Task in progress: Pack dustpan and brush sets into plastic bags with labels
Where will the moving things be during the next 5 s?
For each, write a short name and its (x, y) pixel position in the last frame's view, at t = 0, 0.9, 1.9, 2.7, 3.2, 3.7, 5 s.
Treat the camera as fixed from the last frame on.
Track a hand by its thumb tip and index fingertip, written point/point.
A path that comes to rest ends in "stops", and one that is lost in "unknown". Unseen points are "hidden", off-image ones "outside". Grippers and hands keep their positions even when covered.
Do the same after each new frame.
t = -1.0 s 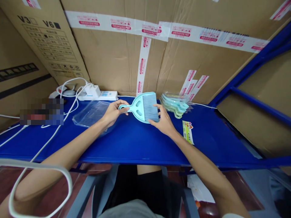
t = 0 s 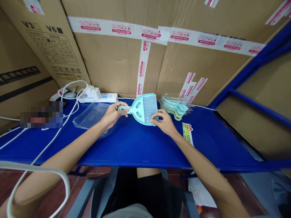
light blue dustpan and brush set: (143, 110) (141, 113) (143, 113) (144, 114) (146, 115) (145, 124) (146, 126)
yellow-green paper label: (188, 134) (188, 134) (188, 134) (188, 134) (188, 134) hidden (147, 119)
left hand: (132, 111)/(128, 108) (130, 111)/(127, 108) (132, 111)/(128, 109) (132, 114)/(129, 111) (134, 115)/(131, 112) (132, 117)/(132, 115) (136, 121)/(139, 120)
right hand: (150, 121)/(151, 120) (150, 123)/(147, 127) (150, 124)/(151, 127) (151, 121)/(156, 111) (155, 111)/(155, 113) unknown

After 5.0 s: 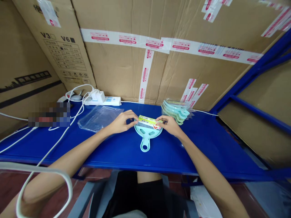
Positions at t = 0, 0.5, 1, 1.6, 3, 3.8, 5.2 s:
left hand: (139, 123)/(141, 123) (140, 127)/(145, 125) (141, 128)/(145, 125) (142, 130)/(146, 127) (141, 139)/(148, 134) (141, 139)/(147, 134) (143, 138)/(149, 129)
right hand: (157, 124)/(156, 122) (159, 122)/(159, 122) (161, 127)/(161, 128) (160, 126)/(162, 127) (157, 127)/(160, 128) (159, 125)/(162, 126) (159, 119)/(159, 122)

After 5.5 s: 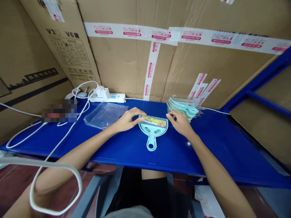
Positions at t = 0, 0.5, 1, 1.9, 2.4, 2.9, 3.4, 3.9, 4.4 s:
light blue dustpan and brush set: (153, 128) (151, 128) (150, 128) (151, 131) (150, 129) (162, 115) (170, 111) (170, 115) (171, 114)
yellow-green paper label: (154, 122) (153, 121) (156, 125) (155, 131) (155, 128) (169, 116) (176, 112) stops
clear plastic bag: (105, 115) (105, 115) (105, 115) (105, 115) (105, 115) (125, 119) (148, 124) (135, 115) (137, 116)
left hand: (144, 119)/(147, 117) (143, 119)/(140, 112) (146, 123)/(147, 113) stops
right hand: (167, 114)/(167, 117) (161, 122)/(160, 119) (160, 119)/(158, 119) (153, 128)/(149, 119) (153, 125)/(149, 121) (167, 113)/(166, 107) (175, 111)/(175, 103) (176, 115)/(174, 107) (177, 114)/(175, 107)

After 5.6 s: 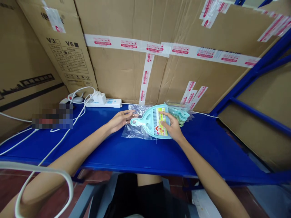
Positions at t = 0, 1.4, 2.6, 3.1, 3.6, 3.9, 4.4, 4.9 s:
light blue dustpan and brush set: (153, 122) (149, 121) (148, 122) (150, 123) (150, 123) (150, 121) (147, 119) (150, 118)
yellow-green paper label: (161, 122) (157, 120) (155, 121) (155, 122) (155, 123) (155, 121) (152, 119) (156, 119)
clear plastic bag: (139, 122) (138, 118) (138, 121) (142, 122) (145, 122) (152, 121) (151, 120) (153, 118)
left hand: (133, 112)/(135, 111) (134, 115)/(123, 105) (136, 119)/(136, 110) (134, 114)/(136, 113) (134, 114)/(137, 113) (133, 113)/(136, 113) (131, 110)/(135, 112) (136, 116)/(139, 114)
right hand: (160, 121)/(159, 112) (155, 128)/(156, 109) (155, 129)/(155, 110) (154, 130)/(154, 111) (160, 116)/(155, 114) (164, 115)/(163, 116) (160, 121)/(166, 111) (163, 122)/(165, 115)

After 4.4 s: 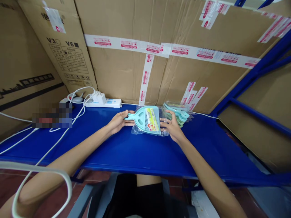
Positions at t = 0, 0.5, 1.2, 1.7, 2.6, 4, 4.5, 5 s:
light blue dustpan and brush set: (146, 119) (149, 119) (149, 119) (148, 118) (150, 122) (152, 121) (188, 99) (178, 108)
yellow-green paper label: (152, 120) (155, 120) (156, 120) (155, 119) (157, 123) (158, 122) (193, 96) hidden
clear plastic bag: (151, 121) (152, 119) (153, 119) (153, 119) (153, 123) (156, 122) (188, 98) (180, 107)
left hand: (130, 111)/(134, 113) (136, 116)/(139, 115) (135, 116)/(140, 114) (135, 116)/(139, 113) (135, 117)/(139, 115) (136, 117)/(142, 113) (134, 113)/(145, 114) (136, 115)/(145, 118)
right hand: (159, 122)/(165, 112) (163, 123)/(164, 116) (162, 119)/(161, 116) (162, 118)/(164, 121) (158, 127)/(156, 119) (162, 120)/(163, 116) (196, 92)/(192, 89) (183, 98)/(179, 98)

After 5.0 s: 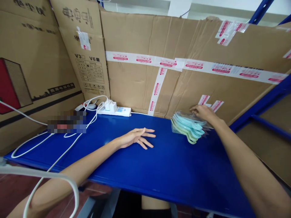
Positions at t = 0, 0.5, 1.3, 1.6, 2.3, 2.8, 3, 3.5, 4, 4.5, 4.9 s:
left hand: (146, 128)/(155, 131) (148, 130)/(157, 134) (149, 132)/(156, 136) (149, 132)/(155, 137) (149, 132)/(155, 137) (149, 133)/(155, 138) (149, 132)/(155, 138) (148, 130)/(151, 134) (147, 131)/(147, 134) (144, 127)/(146, 128) (142, 131)/(143, 134)
right hand: (194, 112)/(190, 111) (196, 127)/(198, 128) (188, 137)/(194, 128) (188, 135)/(194, 127) (184, 139)/(197, 125) (185, 138)/(197, 124) (186, 137)/(200, 124) (182, 134)/(180, 125) (176, 137)/(170, 132) (173, 140)/(169, 142) (175, 139)/(171, 143)

